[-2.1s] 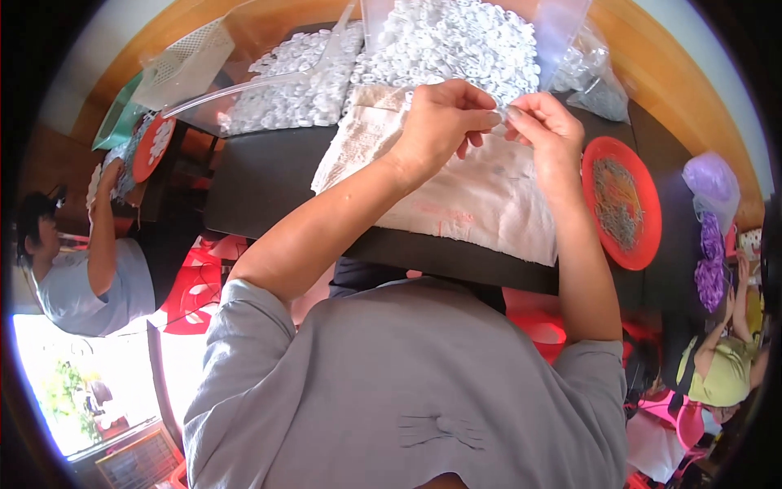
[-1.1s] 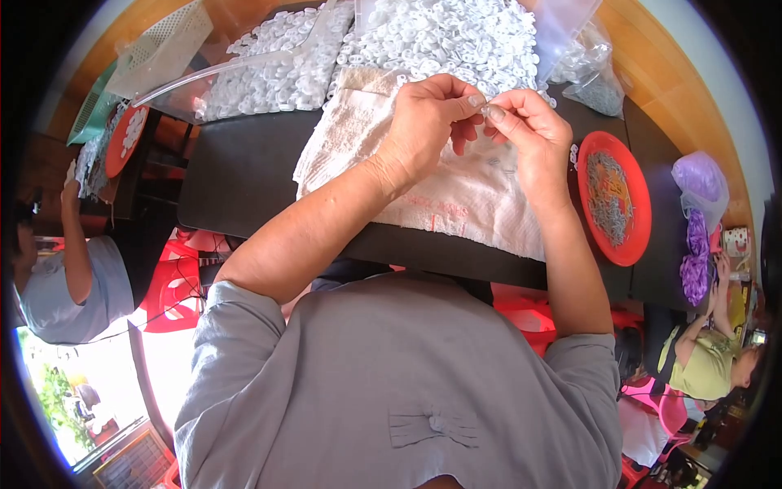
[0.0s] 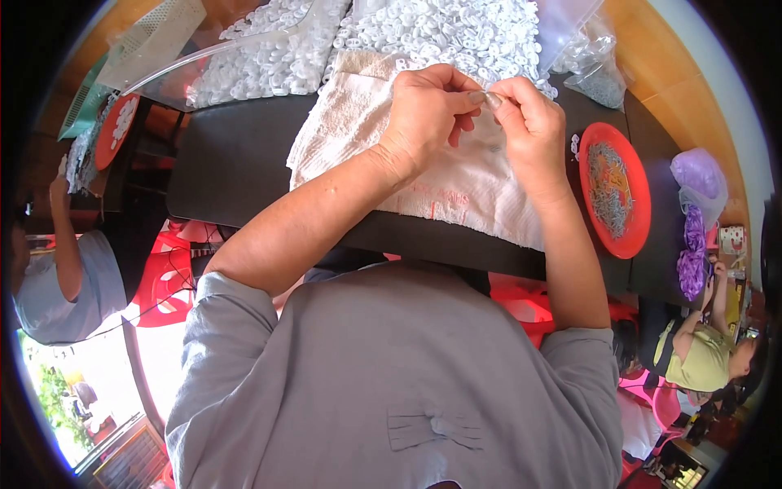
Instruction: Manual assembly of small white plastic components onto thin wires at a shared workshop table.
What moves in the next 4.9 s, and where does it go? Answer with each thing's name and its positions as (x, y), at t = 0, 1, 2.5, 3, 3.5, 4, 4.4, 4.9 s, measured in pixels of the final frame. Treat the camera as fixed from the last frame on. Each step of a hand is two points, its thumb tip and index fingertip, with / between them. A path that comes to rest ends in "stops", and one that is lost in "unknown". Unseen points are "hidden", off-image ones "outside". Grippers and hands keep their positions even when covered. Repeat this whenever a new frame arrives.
small white plastic component: (486, 98) (488, 92) (492, 94) (484, 95) (462, 89) (472, 81) hidden hidden
left hand: (478, 93)/(477, 94) (480, 90)/(481, 99) (481, 88)/(481, 99) (481, 92)/(477, 101) (457, 76)/(459, 84) (467, 68)/(467, 76) (460, 73)/(460, 77) (457, 71)/(459, 74)
right hand: (498, 100)/(495, 97) (497, 96)/(495, 96) (500, 87)/(496, 89) (488, 88)/(484, 90) outside (553, 113)/(536, 108) (500, 91)/(500, 81) (484, 89)/(483, 80)

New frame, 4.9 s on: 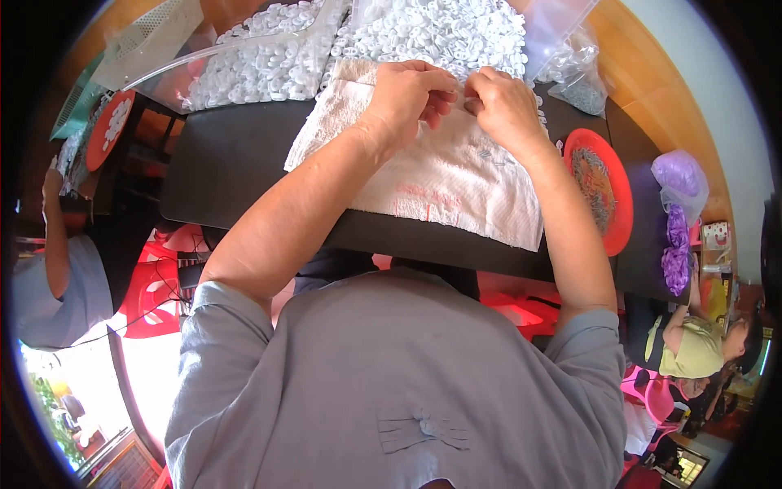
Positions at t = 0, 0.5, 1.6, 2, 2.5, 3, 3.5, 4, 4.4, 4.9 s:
small white plastic component: hidden hidden (468, 94) (470, 96) (474, 97) (483, 96) (488, 108) (492, 112) (489, 114) (484, 112)
small white plastic ring piece: hidden (490, 91) (478, 94) (474, 95) (478, 97) (486, 96) (488, 108) (492, 112) (489, 114) (484, 112)
left hand: (451, 81)/(452, 84) (462, 88)/(461, 93) (465, 93)/(460, 93) (465, 93)/(461, 91) (468, 93)/(464, 96) (482, 97)/(476, 93) (494, 124)/(490, 104) (502, 137)/(497, 104) (501, 138)/(493, 109) (499, 141)/(489, 107)
right hand: (474, 99)/(473, 90) (496, 91)/(491, 87) unknown

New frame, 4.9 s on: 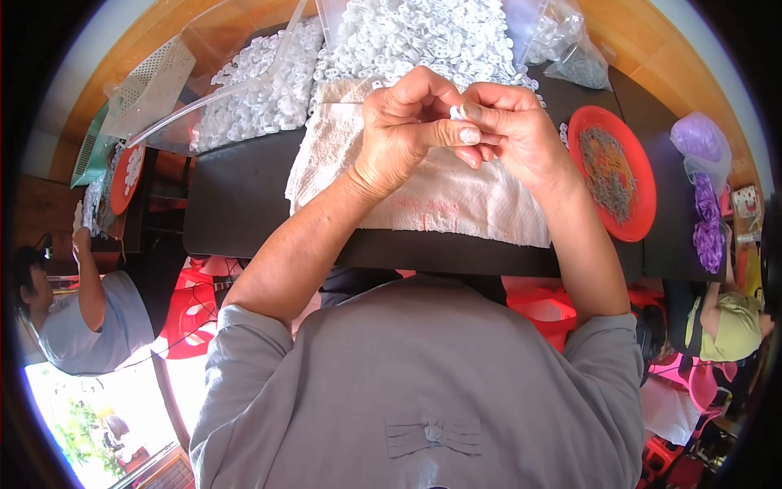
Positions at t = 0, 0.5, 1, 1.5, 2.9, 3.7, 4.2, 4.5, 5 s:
small white plastic component: (458, 112) (464, 94) (456, 99) (458, 95) (463, 93) stops
small white plastic ring piece: (458, 112) (467, 92) hidden hidden hidden hidden hidden hidden hidden
left hand: (478, 139)/(461, 106) (453, 90)/(453, 100) (450, 97)/(450, 105) (449, 93)/(451, 102) (452, 88)/(452, 99) (451, 92)/(450, 104) (458, 89)/(456, 102) stops
right hand: (469, 101)/(462, 123) (472, 85)/(468, 100) (462, 91)/(456, 101) (465, 89)/(459, 96) (472, 84)/(460, 92) (473, 82)/(469, 87) (476, 84)/(470, 93) (471, 84)/(467, 96) (473, 82)/(468, 100)

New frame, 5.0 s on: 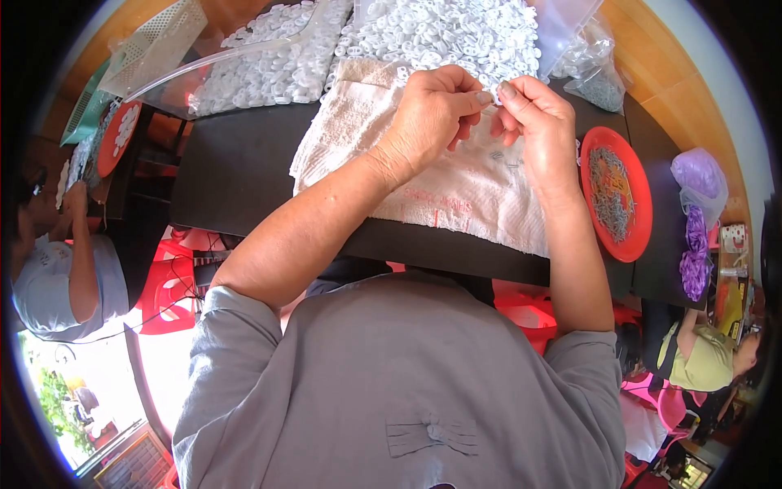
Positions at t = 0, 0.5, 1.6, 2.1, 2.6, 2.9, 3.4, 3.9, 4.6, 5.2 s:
small white plastic component: (494, 98) (485, 97) (494, 103) (491, 112) (489, 115) (493, 86) (478, 90) (460, 84) (467, 84) (473, 84)
small white plastic ring piece: hidden hidden (494, 103) (491, 112) (489, 115) (495, 85) hidden hidden hidden hidden
left hand: (487, 94)/(482, 106) (484, 96)/(478, 109) (507, 121)/(500, 96) (508, 128)/(487, 108) (507, 133)/(483, 110) (494, 96)/(485, 88) (471, 96)/(472, 102) (453, 87)/(460, 97) (437, 95)/(434, 90) (469, 79)/(467, 90)
right hand: (504, 85)/(495, 101) (495, 88)/(486, 105) (507, 92)/(493, 108) (505, 102)/(495, 120) (501, 102)/(494, 125) (504, 84)/(496, 100) (486, 93)/(484, 99) (465, 84)/(467, 86) (443, 92)/(440, 93) (502, 88)/(497, 90)

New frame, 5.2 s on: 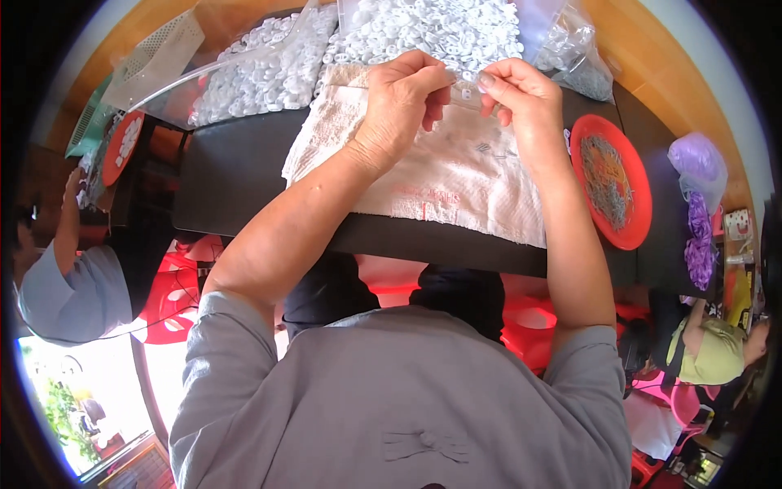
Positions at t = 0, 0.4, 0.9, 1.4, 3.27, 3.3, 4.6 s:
small white plastic component: (453, 77) (462, 80) (467, 86) (466, 91) hidden hidden hidden
left hand: (448, 72)/(448, 84) (455, 79)/(453, 88) (462, 84)/(459, 89) (462, 90)/(459, 97) (444, 80)/(443, 85) (445, 80)/(444, 84) (448, 79)/(450, 86)
right hand: (482, 79)/(479, 81) (486, 79)/(478, 74) (483, 89)/(481, 83) (475, 93)/(470, 93) (508, 100)/(509, 94) (508, 101)/(510, 96) (478, 101)/(484, 100)

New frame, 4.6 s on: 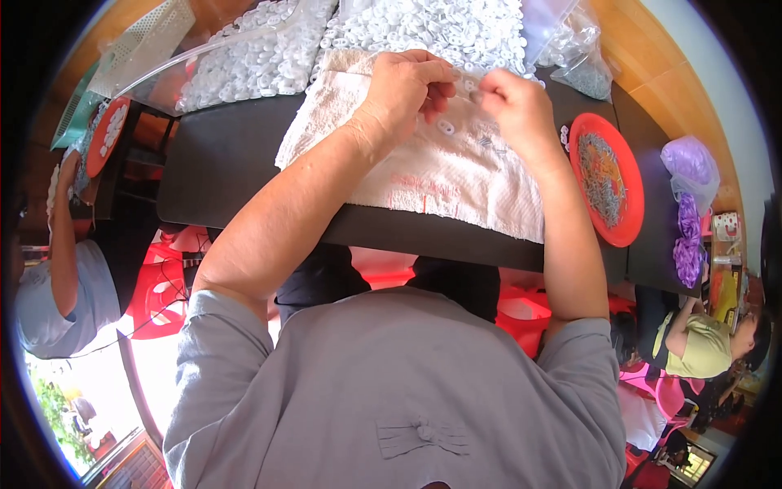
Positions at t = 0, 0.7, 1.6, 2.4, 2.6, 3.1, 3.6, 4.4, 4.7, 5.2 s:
small white plastic component: hidden (472, 77) (472, 77) (479, 78) (487, 80) (484, 81) (474, 82) (434, 38) (441, 44) (452, 54)
left hand: (452, 71)/(453, 78) (468, 71)/(466, 79) (467, 73)/(462, 81) (473, 76)/(468, 85) (480, 76)/(475, 83) (479, 81)/(474, 89) (472, 83)/(467, 92) (436, 44)/(434, 61) (427, 40)/(435, 58) (444, 56)/(450, 58)

